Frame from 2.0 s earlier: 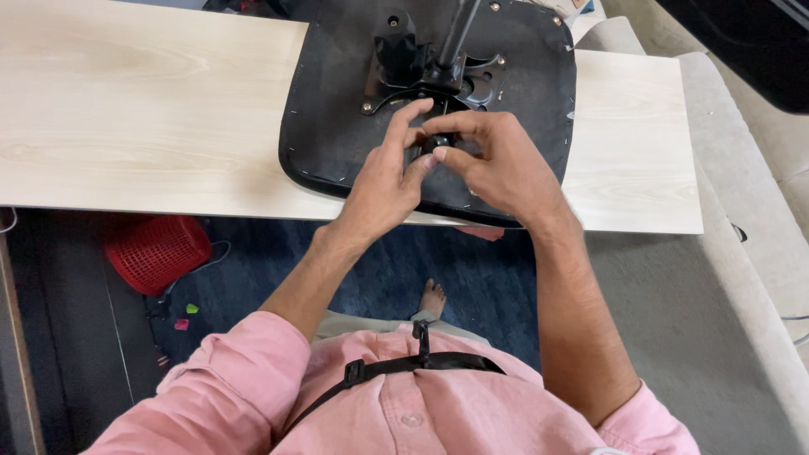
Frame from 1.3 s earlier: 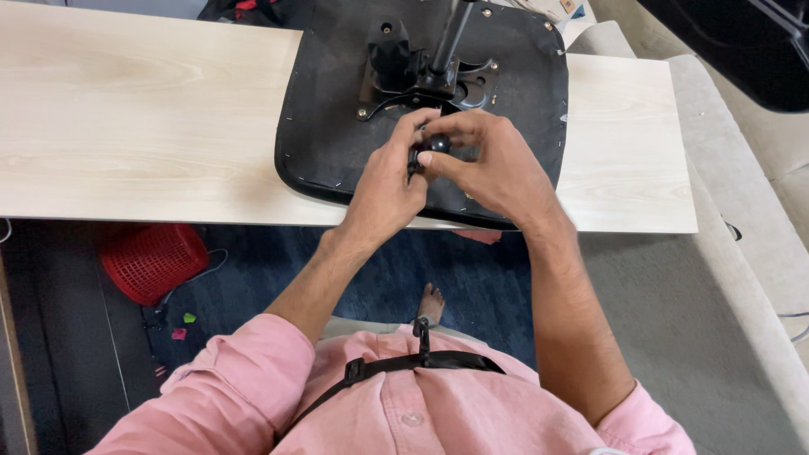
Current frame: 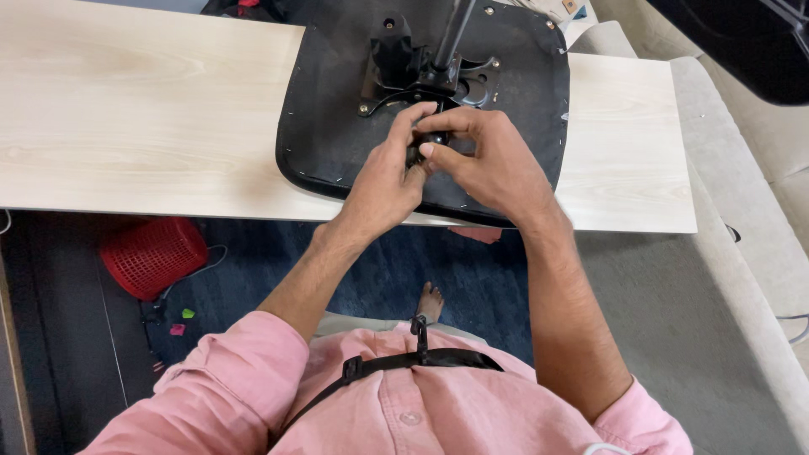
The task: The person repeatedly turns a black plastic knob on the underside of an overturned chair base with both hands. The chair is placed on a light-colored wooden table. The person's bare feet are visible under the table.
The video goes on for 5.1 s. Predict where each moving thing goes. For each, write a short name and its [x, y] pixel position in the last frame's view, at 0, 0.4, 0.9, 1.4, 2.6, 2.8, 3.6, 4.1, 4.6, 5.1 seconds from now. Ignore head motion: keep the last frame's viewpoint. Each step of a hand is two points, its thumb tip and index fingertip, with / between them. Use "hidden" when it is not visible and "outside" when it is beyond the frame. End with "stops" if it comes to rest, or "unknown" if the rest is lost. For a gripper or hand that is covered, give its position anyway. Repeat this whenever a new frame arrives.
black plastic knob: [431, 143] [431, 147] [428, 153] [426, 151] [428, 148] [426, 158] [423, 158] [433, 147] [434, 149] [433, 154]
left hand: [430, 165]/[430, 108] [432, 169]/[429, 103] [441, 170]/[432, 100] [450, 180]/[428, 102] [438, 163]/[434, 128] [442, 172]/[425, 142] [443, 175]/[432, 126] [438, 173]/[429, 122] [435, 167]/[430, 104] [446, 183]/[426, 106]
right hand: [416, 147]/[415, 124] [424, 157]/[413, 132] [420, 153]/[410, 129] [424, 155]/[430, 134] [421, 149]/[415, 124] [427, 141]/[440, 139] [419, 142]/[431, 131] [410, 155]/[419, 120] [418, 164]/[409, 133] [420, 167]/[421, 136]

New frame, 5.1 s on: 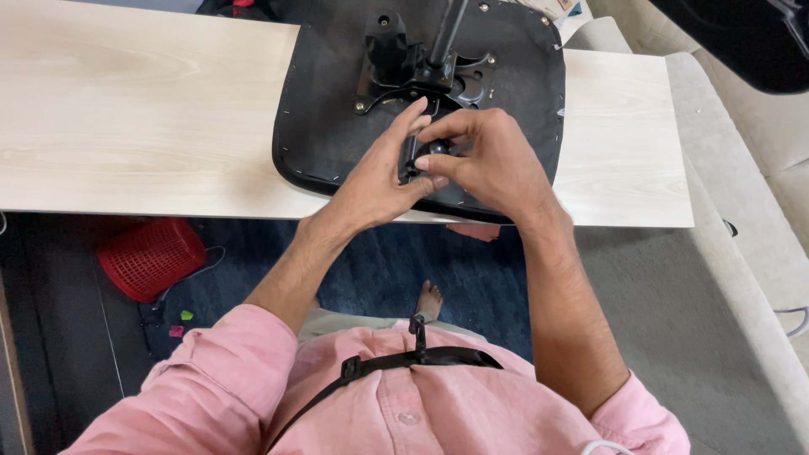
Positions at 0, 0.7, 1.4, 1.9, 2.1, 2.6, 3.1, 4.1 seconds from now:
left hand: [444, 179]/[424, 102] [436, 167]/[423, 101] [427, 166]/[424, 101] [429, 161]/[421, 104] [451, 175]/[426, 101] [429, 162]/[428, 110] [435, 167]/[434, 98] [438, 174]/[421, 112]
right hand: [418, 164]/[419, 132] [419, 161]/[411, 127] [411, 158]/[418, 123] [413, 151]/[405, 121] [432, 151]/[447, 140] [413, 150]/[422, 114] [419, 144]/[412, 124] [415, 144]/[429, 135]

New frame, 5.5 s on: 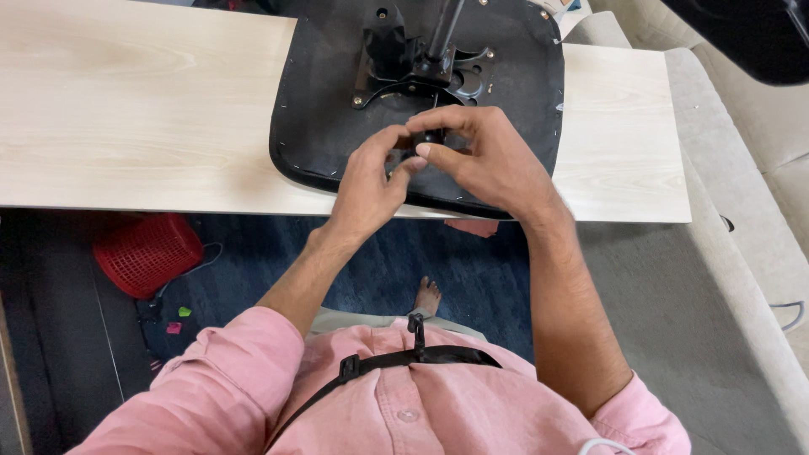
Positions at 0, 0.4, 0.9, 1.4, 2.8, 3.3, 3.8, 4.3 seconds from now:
black plastic knob: [427, 140] [416, 156] [415, 158] [425, 147] [425, 143] [421, 153] [422, 153] [430, 143]
left hand: [426, 157]/[421, 127] [441, 170]/[419, 126] [435, 173]/[410, 138] [435, 171]/[421, 137] [433, 166]/[424, 112] [442, 175]/[424, 114] [439, 169]/[429, 111] [432, 167]/[417, 106]
right hand: [418, 149]/[411, 126] [412, 149]/[421, 126] [411, 140]/[437, 131] [402, 148]/[414, 122] [416, 146]/[413, 121] [426, 144]/[438, 134] [416, 148]/[429, 124] [413, 154]/[409, 126]

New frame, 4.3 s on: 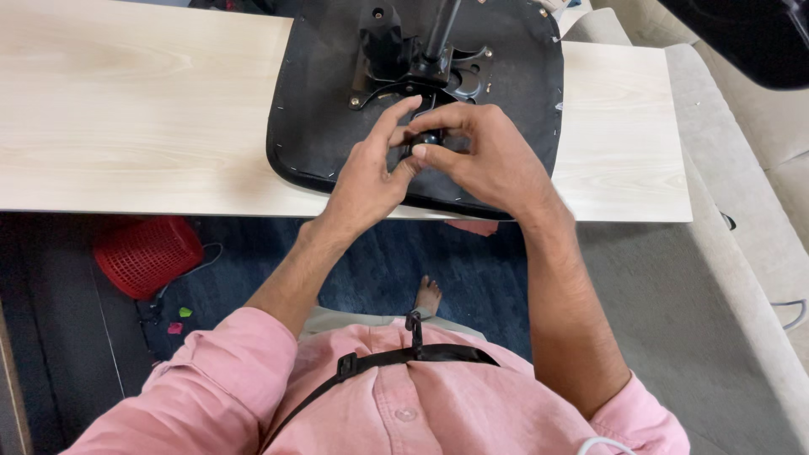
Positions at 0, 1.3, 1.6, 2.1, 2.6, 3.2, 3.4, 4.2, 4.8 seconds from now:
right hand: [409, 153]/[405, 125] [411, 147]/[411, 112] [410, 151]/[417, 131] [415, 137]/[422, 128] [414, 138]/[433, 118] [413, 147]/[405, 120] [421, 134]/[433, 125] [421, 143]/[428, 131] [407, 143]/[419, 124]

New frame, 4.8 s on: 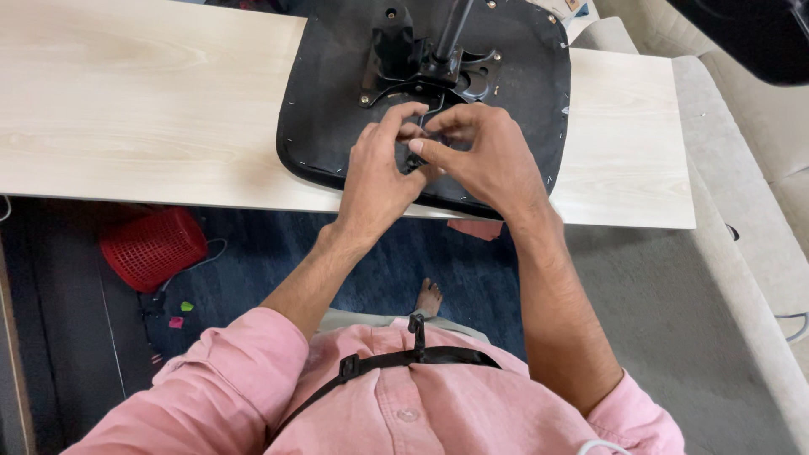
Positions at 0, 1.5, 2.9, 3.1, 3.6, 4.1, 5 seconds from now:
black plastic knob: [422, 150] [432, 140] [425, 149] [435, 136] [431, 145] [428, 152] [425, 147]
left hand: [437, 170]/[421, 107] [434, 164]/[427, 106] [446, 175]/[427, 101] [433, 159]/[430, 98] [445, 166]/[431, 95] [443, 175]/[429, 100] [446, 167]/[426, 125]
right hand: [416, 145]/[429, 127] [428, 151]/[424, 122] [427, 146]/[435, 132] [410, 139]/[423, 112] [416, 154]/[412, 125] [426, 144]/[428, 125] [438, 140]/[455, 132]

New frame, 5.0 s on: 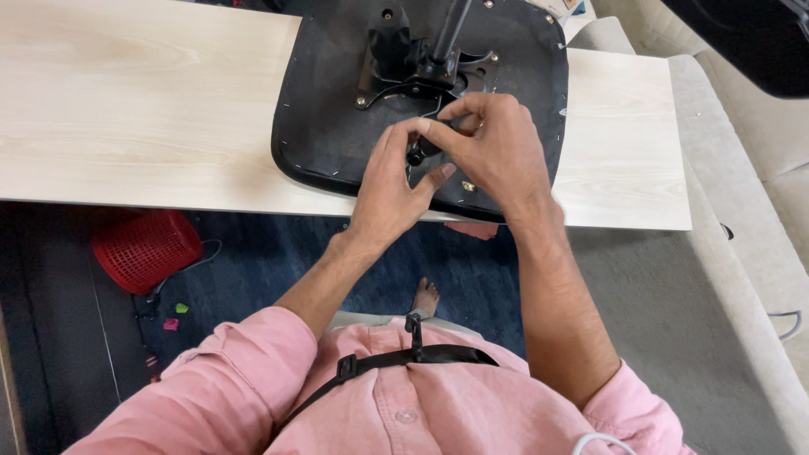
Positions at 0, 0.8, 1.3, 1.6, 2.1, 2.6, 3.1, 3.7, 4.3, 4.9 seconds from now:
left hand: [446, 167]/[426, 125] [439, 167]/[424, 117] [449, 175]/[423, 111] [435, 159]/[414, 114] [432, 168]/[417, 103] [447, 177]/[421, 100] [452, 176]/[425, 107] [437, 158]/[429, 106] [443, 168]/[430, 107] [442, 167]/[436, 106]
right hand: [438, 139]/[455, 132] [429, 142]/[435, 123] [425, 137]/[422, 124] [419, 149]/[413, 119] [423, 146]/[419, 125] [426, 146]/[427, 128] [429, 138]/[435, 133] [420, 153]/[423, 123] [431, 136]/[439, 133] [420, 152]/[419, 123]

